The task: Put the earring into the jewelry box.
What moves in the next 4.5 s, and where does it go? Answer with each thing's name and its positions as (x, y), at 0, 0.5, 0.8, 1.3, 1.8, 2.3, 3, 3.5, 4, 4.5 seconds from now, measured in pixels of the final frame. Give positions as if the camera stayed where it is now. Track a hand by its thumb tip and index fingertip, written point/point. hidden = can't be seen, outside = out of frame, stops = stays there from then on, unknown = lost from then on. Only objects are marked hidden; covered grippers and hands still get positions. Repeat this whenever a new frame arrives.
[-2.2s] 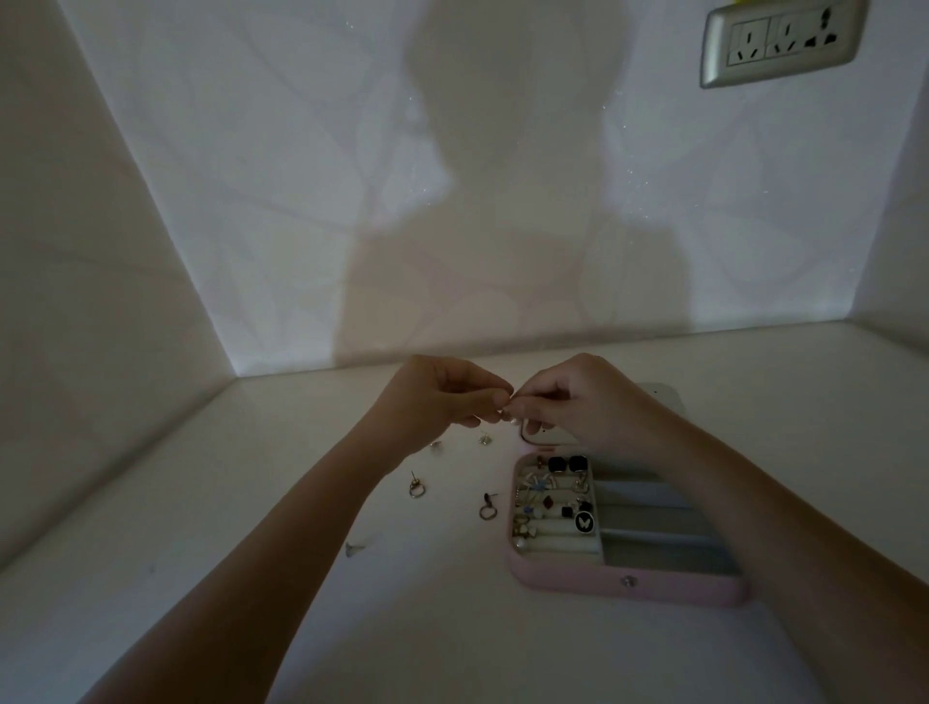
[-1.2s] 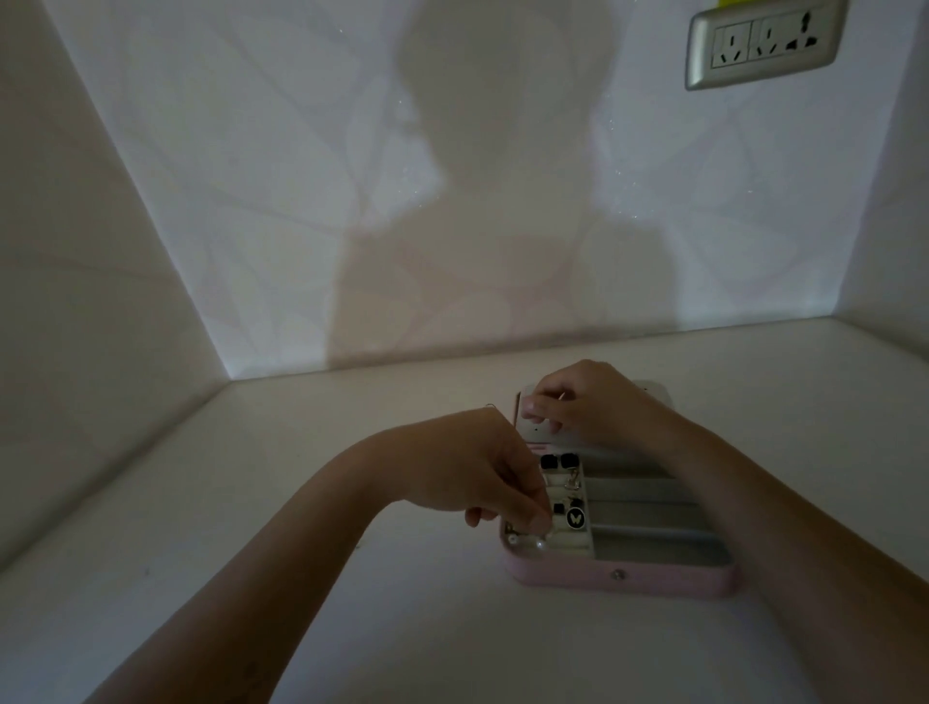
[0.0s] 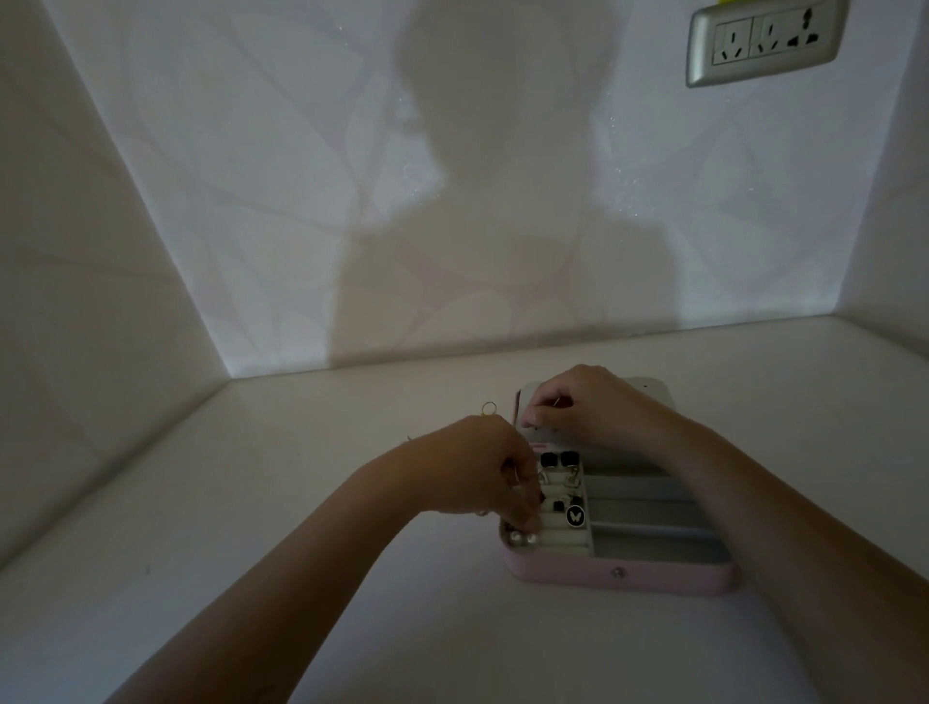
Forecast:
small gold earring: (478, 437) (478, 437) (478, 437) (478, 437) (478, 437) (482, 436) (499, 386) (507, 375) (521, 373) (517, 407)
left hand: (541, 521)/(530, 507) (510, 451)/(467, 448) (403, 461)/(398, 455) (397, 465)/(399, 453) (463, 438)/(442, 428) (482, 432)/(482, 426) (502, 384)/(495, 381) (511, 371)/(499, 370) (508, 360)/(514, 360) (518, 392)/(522, 389)
right hand: (528, 414)/(524, 433) (525, 411)/(520, 426) (531, 412)/(516, 416) (531, 412)/(516, 420) (535, 413)/(517, 421) (534, 416)/(514, 423) (498, 396)/(497, 380) (508, 388)/(512, 376) (521, 371)/(515, 354) (525, 409)/(528, 384)

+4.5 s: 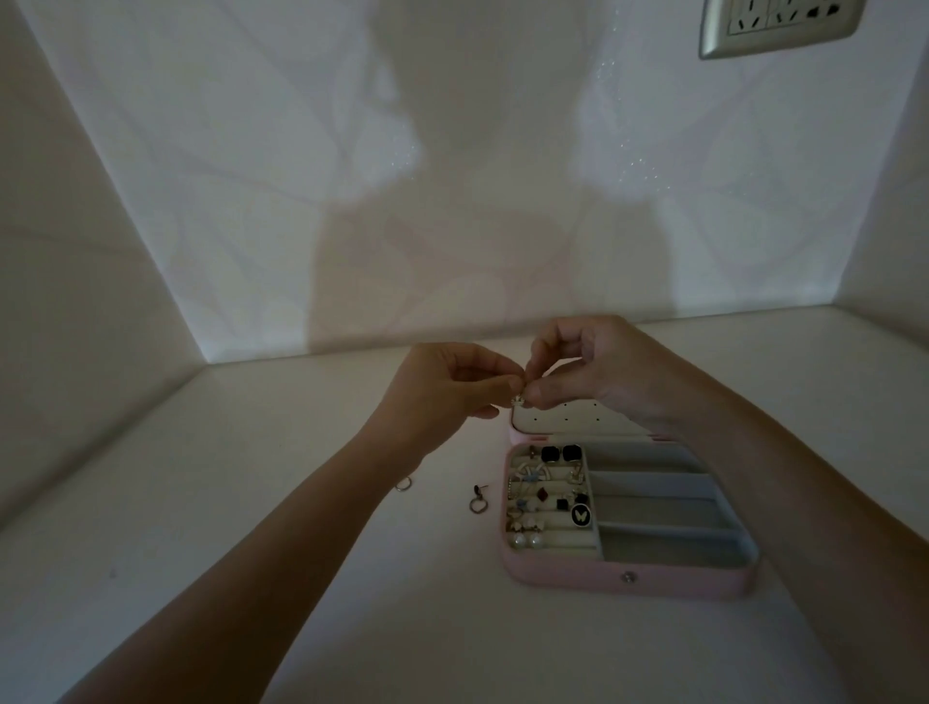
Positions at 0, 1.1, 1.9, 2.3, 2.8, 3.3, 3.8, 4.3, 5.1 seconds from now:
small gold earring: (518, 399) (566, 472) (556, 476) stops
black butterfly earring: (423, 434) (423, 434) (423, 434) (423, 434) (427, 430) (489, 393) (506, 380) (518, 371) (509, 426)
left hand: (519, 382)/(524, 379) (566, 463)/(574, 454) (548, 423)/(549, 420) (396, 404)/(401, 396) (429, 437)/(425, 426) (489, 396)/(484, 393) (506, 391)/(497, 390) (511, 373)/(508, 374) (509, 420)/(522, 416)
right hand: (527, 401)/(531, 374) (553, 389)/(546, 387) (556, 391)/(548, 388) (567, 387)/(542, 390) (563, 385)/(541, 390) (516, 374)/(505, 382) (510, 384)/(505, 375) (523, 383)/(510, 363) (547, 474)/(540, 464)

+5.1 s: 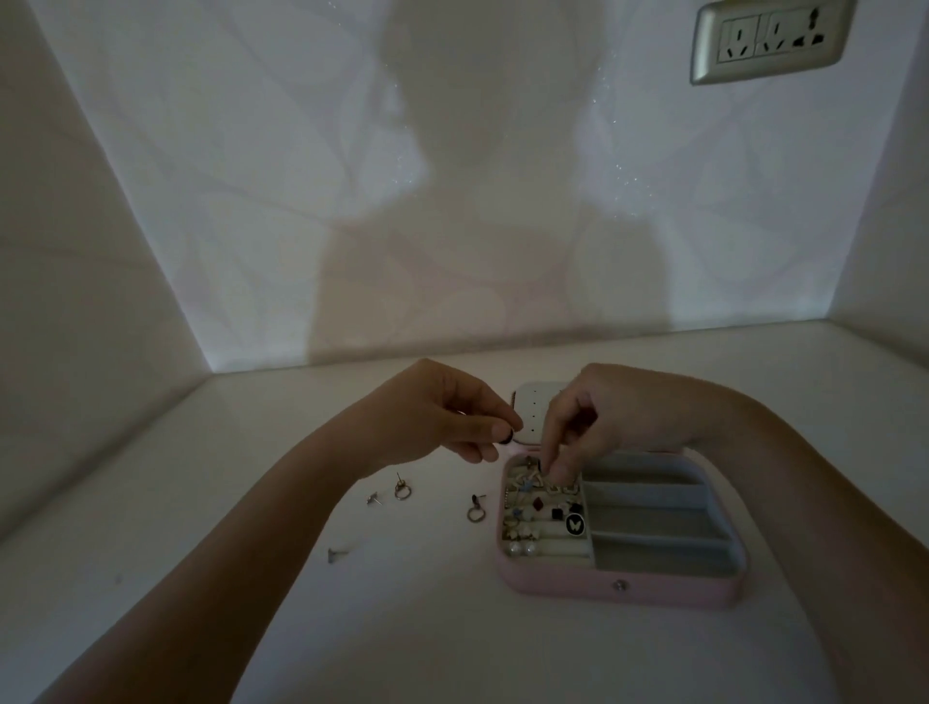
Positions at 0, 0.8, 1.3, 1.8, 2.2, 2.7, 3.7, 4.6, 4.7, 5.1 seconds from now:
black butterfly earring: (507, 437) (545, 521) (550, 526) stops
hoop earring with black stud: (476, 511) (476, 511) (476, 511) (476, 511) (476, 511) (476, 511) (474, 514) (534, 537) (542, 540) (576, 552)
left hand: (506, 431)/(518, 427) (544, 511)/(552, 506) (558, 512)/(568, 506) (564, 515)/(560, 510) (560, 496)/(536, 480) (377, 472)/(388, 455) (488, 509)/(488, 496) (560, 478)/(558, 472) (567, 497)/(567, 487) (580, 532)/(577, 526)
right hand: (543, 484)/(536, 474) (540, 491)/(548, 484) (540, 487)/(544, 476) (546, 428)/(555, 428) (544, 427)/(553, 428) (537, 418)/(533, 412) (537, 421)/(533, 417) stops

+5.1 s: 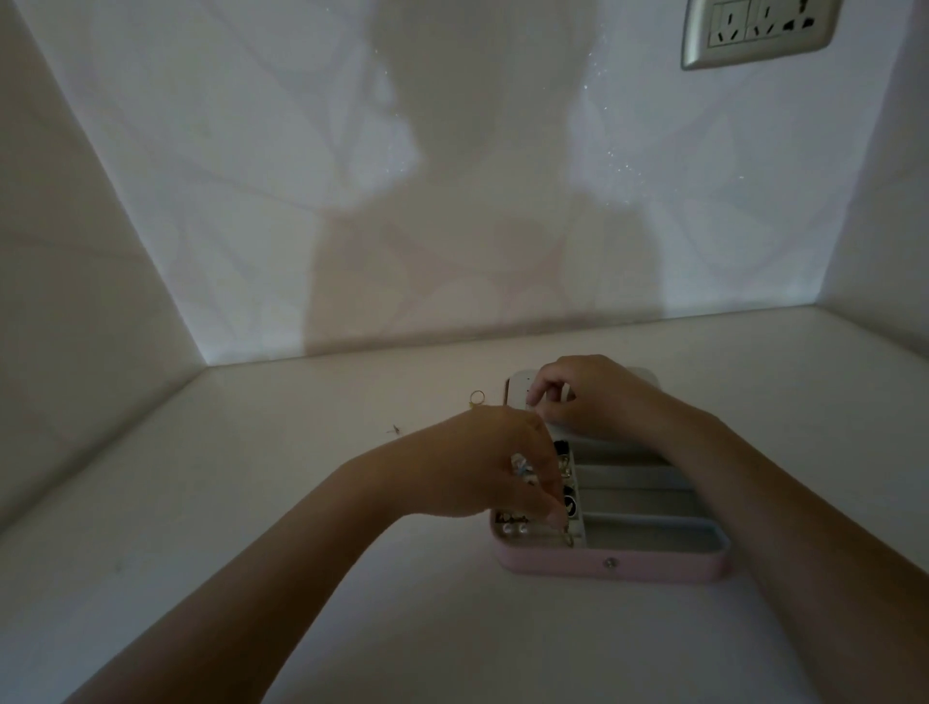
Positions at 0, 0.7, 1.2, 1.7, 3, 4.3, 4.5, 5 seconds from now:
left hand: (571, 512)/(568, 507) (584, 507)/(569, 507) (586, 500)/(567, 501) (592, 505)/(588, 497) (388, 452)/(388, 439) (460, 374)/(449, 367) (485, 377)/(468, 371) (499, 366)/(485, 367)
right hand: (535, 404)/(524, 407) (548, 391)/(525, 401) (551, 399)/(525, 404) (548, 397)/(524, 407) (545, 394)/(525, 402) (531, 390)/(515, 394) (501, 372)/(497, 372) (494, 359)/(491, 362)

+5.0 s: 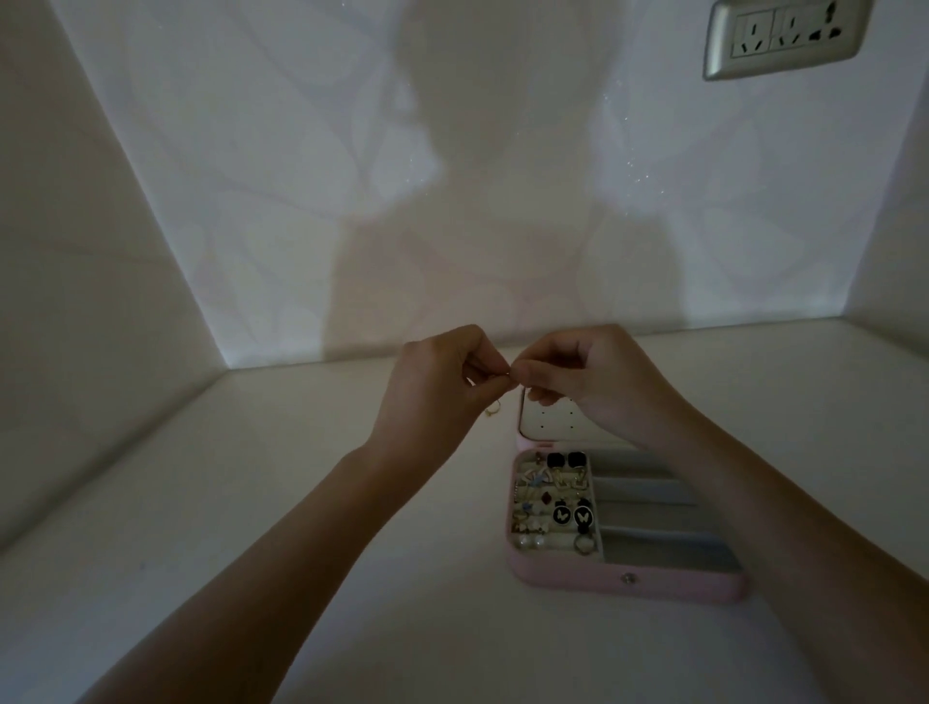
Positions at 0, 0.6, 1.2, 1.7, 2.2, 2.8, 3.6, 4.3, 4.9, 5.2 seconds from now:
hoop earring with black stud: hidden (512, 402) (527, 420) (563, 553) (573, 549) (577, 542) (576, 549) (574, 543) (563, 564) (563, 564)
left hand: (517, 376)/(503, 377) (516, 390)/(510, 387) (521, 409)/(518, 410) (561, 539)/(541, 539) (566, 525)/(548, 533) (578, 519)/(547, 524) (575, 514)/(561, 520) (577, 517)/(568, 512) (500, 439)/(494, 436) (379, 482)/(384, 468)
right hand: (512, 369)/(509, 371) (510, 380)/(511, 385) (524, 380)/(514, 389) (542, 409)/(543, 417) (541, 412)/(544, 424) (540, 413)/(541, 425) (541, 413)/(541, 425) (539, 413)/(541, 425) (539, 410)/(536, 412) (537, 420)/(526, 395)

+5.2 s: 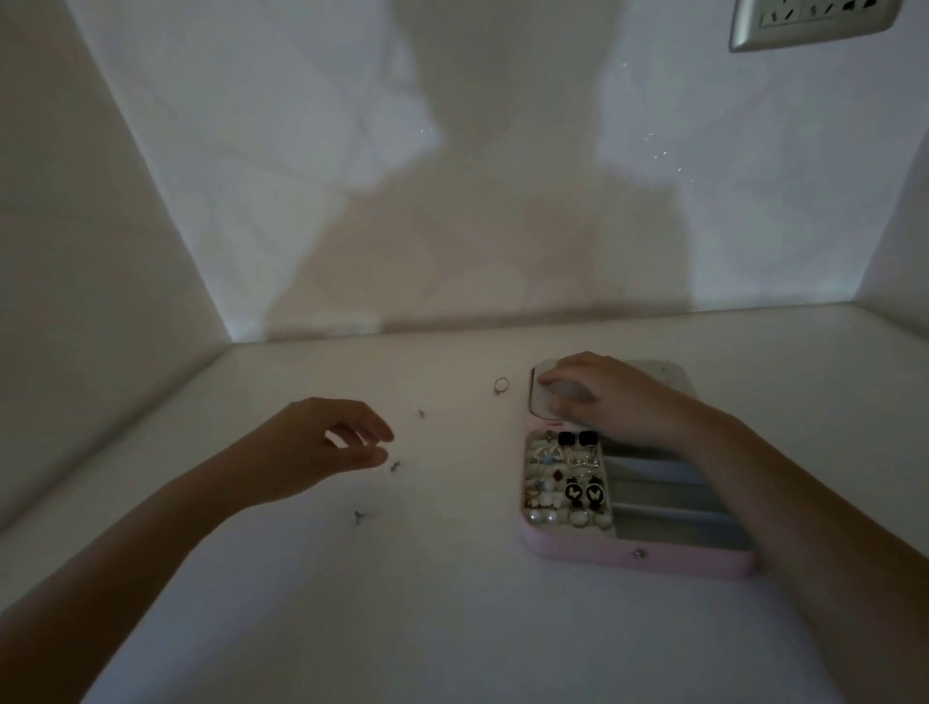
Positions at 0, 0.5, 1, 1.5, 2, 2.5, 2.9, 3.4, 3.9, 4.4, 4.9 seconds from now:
small silver stud earring: (360, 517) (360, 525) (420, 516) (520, 495) (568, 559) (569, 585) stops
small silver stud earring: (395, 466) (395, 466) (395, 466) (395, 466) (395, 466) (395, 466) (395, 466) (395, 466) (395, 466) (401, 478) (474, 430)
left hand: (391, 458)/(396, 444) (361, 532)/(367, 517) (415, 513)/(418, 510) (520, 491)/(522, 506) (583, 547)/(584, 558) (583, 557)/(587, 569) (588, 571)/(574, 561) (536, 474)/(493, 467) (389, 467)/(402, 452) (402, 482)/(404, 471) (472, 437)/(476, 424)
right hand: (548, 400)/(536, 375) (523, 406)/(502, 383) (538, 423)/(510, 399) (551, 434)/(522, 408) (538, 413)/(514, 400) (542, 408)/(516, 400) (542, 408)/(517, 402) (542, 408)/(516, 401) (543, 411)/(521, 400) (545, 411)/(520, 399) (533, 408)/(516, 394)

